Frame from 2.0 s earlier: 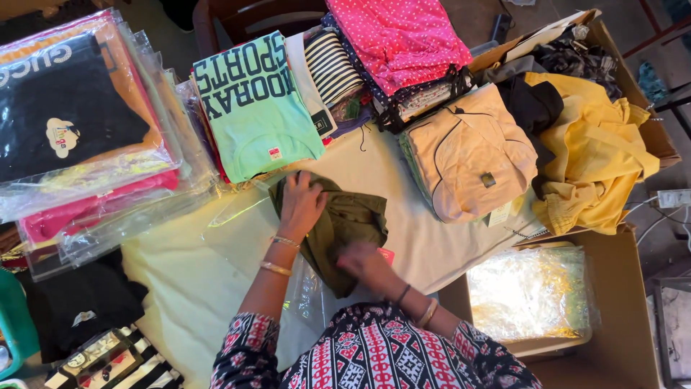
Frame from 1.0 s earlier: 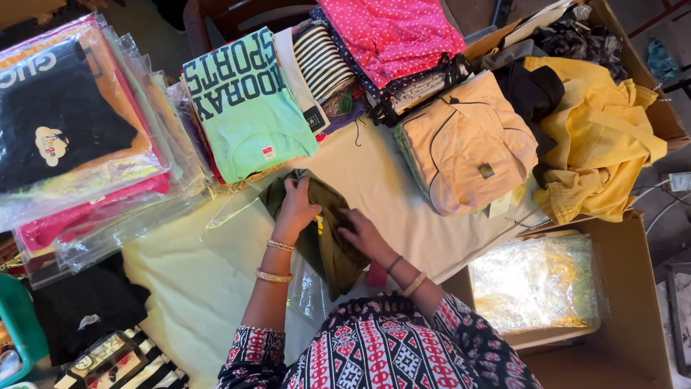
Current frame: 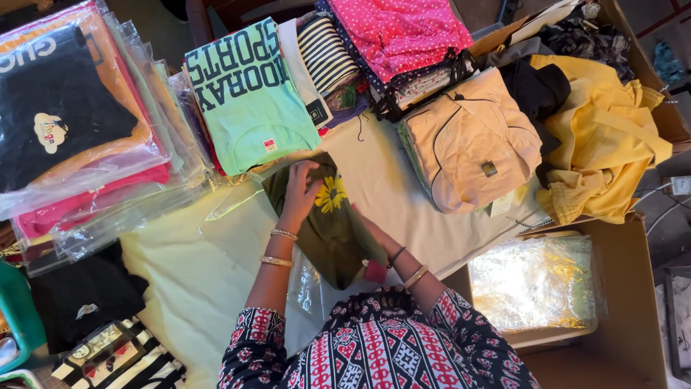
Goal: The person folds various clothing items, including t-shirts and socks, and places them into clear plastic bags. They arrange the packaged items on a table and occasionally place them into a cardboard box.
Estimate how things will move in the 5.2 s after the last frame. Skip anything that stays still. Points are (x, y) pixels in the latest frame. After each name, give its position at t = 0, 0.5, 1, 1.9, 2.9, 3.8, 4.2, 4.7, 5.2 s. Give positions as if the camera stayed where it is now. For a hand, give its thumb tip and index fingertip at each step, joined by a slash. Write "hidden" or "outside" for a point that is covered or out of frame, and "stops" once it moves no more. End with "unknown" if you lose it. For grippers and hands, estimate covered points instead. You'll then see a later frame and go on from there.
olive green t-shirt with yellow daisy: (327, 219) (329, 220) (326, 220) (339, 195) (341, 194) (346, 195) (341, 191) (346, 198) (341, 200)
left hand: (322, 183)/(316, 165) (318, 198)/(310, 175) (294, 176)/(281, 159) (348, 218)/(339, 199) (334, 209)/(331, 187) (339, 212)/(335, 187) (369, 218)/(358, 194) (366, 226)/(360, 196) (321, 229)/(318, 217)
right hand: (348, 218)/(335, 214) (362, 226)/(354, 235) (351, 232)/(355, 213) (354, 236)/(350, 214) (347, 233)/(347, 217) (386, 232)/(383, 221) (368, 248)/(359, 234) (390, 267)/(387, 249) (406, 219)/(411, 210)

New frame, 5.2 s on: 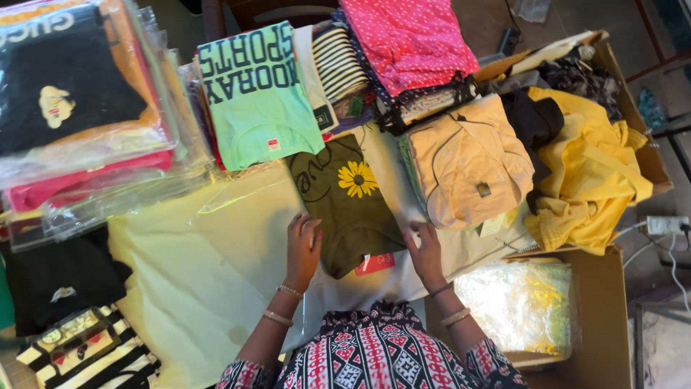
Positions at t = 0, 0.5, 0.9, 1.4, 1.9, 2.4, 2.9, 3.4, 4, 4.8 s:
olive green t-shirt with yellow daisy: (345, 207) (340, 208) (351, 201) (359, 191) (383, 200) (390, 252) (402, 249) (359, 279) (350, 272) (275, 226)
left hand: (322, 234)/(321, 221) (324, 229)/(308, 209) (348, 227)/(341, 205) (361, 228)/(336, 197) (324, 295)/(308, 258) (341, 273)/(324, 248) (327, 264)/(321, 260) (321, 265)/(323, 256) (328, 262)/(333, 251) (356, 281)/(360, 267)
right hand: (406, 233)/(411, 225) (357, 201)/(361, 190) (373, 192)/(374, 159) (347, 206)/(360, 188) (387, 199)/(393, 186) (397, 257)/(396, 236) (404, 256)/(407, 238) (381, 298)/(373, 285) (371, 291)/(362, 279) (278, 240)/(274, 219)

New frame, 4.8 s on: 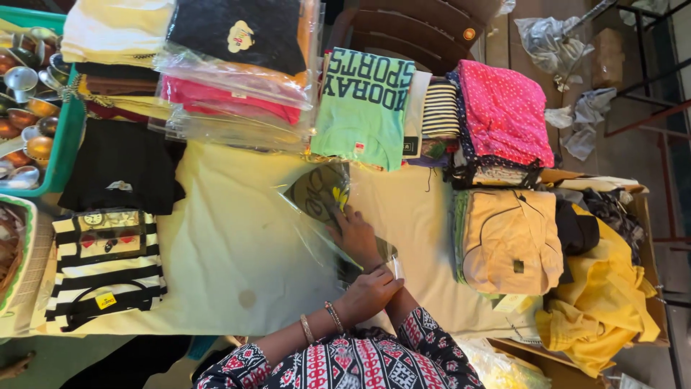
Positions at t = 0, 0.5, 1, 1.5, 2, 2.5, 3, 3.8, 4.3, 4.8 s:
olive green t-shirt with yellow daisy: (337, 214) (354, 227) (347, 230) (348, 231) (354, 241) (347, 239) (344, 234) stops
clear plastic bag: (333, 221) (352, 231) (347, 231) (348, 233) (353, 244) (347, 242) stops
left hand: (392, 293)/(400, 283) (369, 300)/(388, 281) (372, 309)/(388, 291) (365, 264)/(368, 262) (334, 184)/(327, 179) (353, 207)/(344, 178) (388, 290)/(389, 266) (369, 308)/(381, 297) (370, 318)/(382, 305) (374, 324)/(382, 316)
right hand: (329, 228)/(335, 208) (359, 233)/(374, 210) (337, 243)/(340, 228) (340, 235)/(350, 205) (375, 274)/(382, 247) (375, 274)/(378, 247) (395, 322)/(406, 306) (404, 322)/(410, 303) (394, 300)/(387, 302) (375, 260)/(379, 242)

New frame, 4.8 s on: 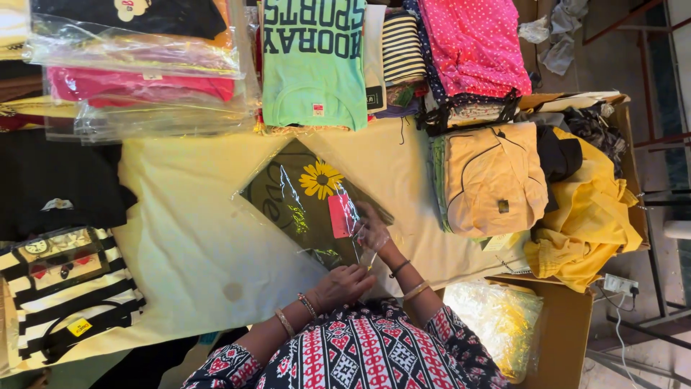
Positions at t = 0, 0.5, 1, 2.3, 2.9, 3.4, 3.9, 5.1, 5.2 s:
olive green t-shirt with yellow daisy: (316, 205) (318, 198) (310, 200) (370, 201) (376, 198) (396, 202) (386, 201) (385, 185) (388, 189)
clear plastic bag: (320, 211) (325, 204) (312, 204) (370, 207) (376, 201) (396, 206) (386, 205) (385, 193) (388, 195)
left hand: (363, 289)/(370, 280) (354, 282)/(358, 263) (305, 247)/(275, 231) (316, 165)/(307, 151) (353, 221)/(350, 211) (374, 217)/(368, 206) (362, 214)/(344, 193) (364, 288)/(380, 267) (363, 286)/(379, 266)
right hand: (356, 223)/(357, 204) (422, 225)/(423, 222) (362, 205)/(376, 177) (407, 230)/(422, 220) (421, 250)/(428, 235) (432, 243)/(442, 220) (409, 199)/(426, 179) (399, 158)/(419, 137) (396, 172)/(417, 150)

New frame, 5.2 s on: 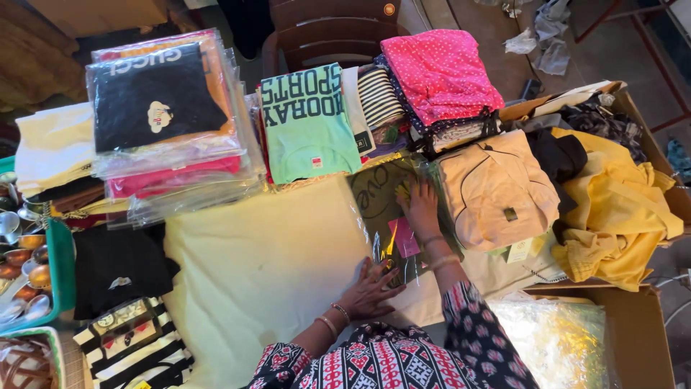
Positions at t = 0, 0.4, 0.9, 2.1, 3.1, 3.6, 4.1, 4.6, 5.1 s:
clear plastic bag: hidden hidden (527, 328) (537, 344) (371, 265) (304, 254) (311, 269) (305, 264) (291, 254)
mint green Hooray Sports t-shirt: (310, 123) (310, 123) (310, 123) (310, 123) (310, 123) (310, 123) (310, 123) (310, 123) (305, 137)
left hand: (394, 310)/(406, 287) (394, 302)/(403, 279) (386, 290)/(393, 267) (383, 270)/(384, 255) (331, 263)/(316, 239) (274, 262)/(261, 247) (271, 262)/(263, 255) (335, 278)/(323, 251) (309, 171)/(301, 157)
right hand: (399, 197)/(413, 173) (443, 272)/(459, 248) (502, 344)/(509, 345) (544, 376)/(551, 373) (419, 237)/(416, 233) (367, 249)/(370, 232) (365, 244)/(362, 235) (362, 260)/(358, 240) (345, 161)/(344, 151)

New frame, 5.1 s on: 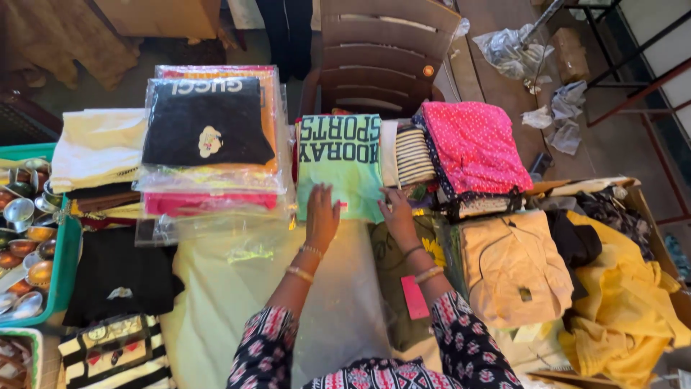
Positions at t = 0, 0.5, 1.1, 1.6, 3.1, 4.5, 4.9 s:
clear plastic bag: (313, 292) (313, 292) (313, 292) (313, 292) (287, 302) (296, 300) (276, 304)
mint green Hooray Sports t-shirt: (341, 168) (345, 166) (351, 169) (371, 206) (389, 318) (365, 328) (329, 315)
left hand: (340, 204)/(336, 188) (326, 175)/(314, 166) (332, 175)/(321, 158) (381, 244)/(377, 221) (345, 343)/(337, 322) (336, 324)/(333, 315) (352, 350)/(356, 326)
right hand: (379, 201)/(379, 190) (368, 174)/(377, 159) (369, 169)/(374, 160) (381, 211)/(379, 207) (407, 339)/(405, 324) (385, 354)/(376, 342) (347, 340)/(343, 332)

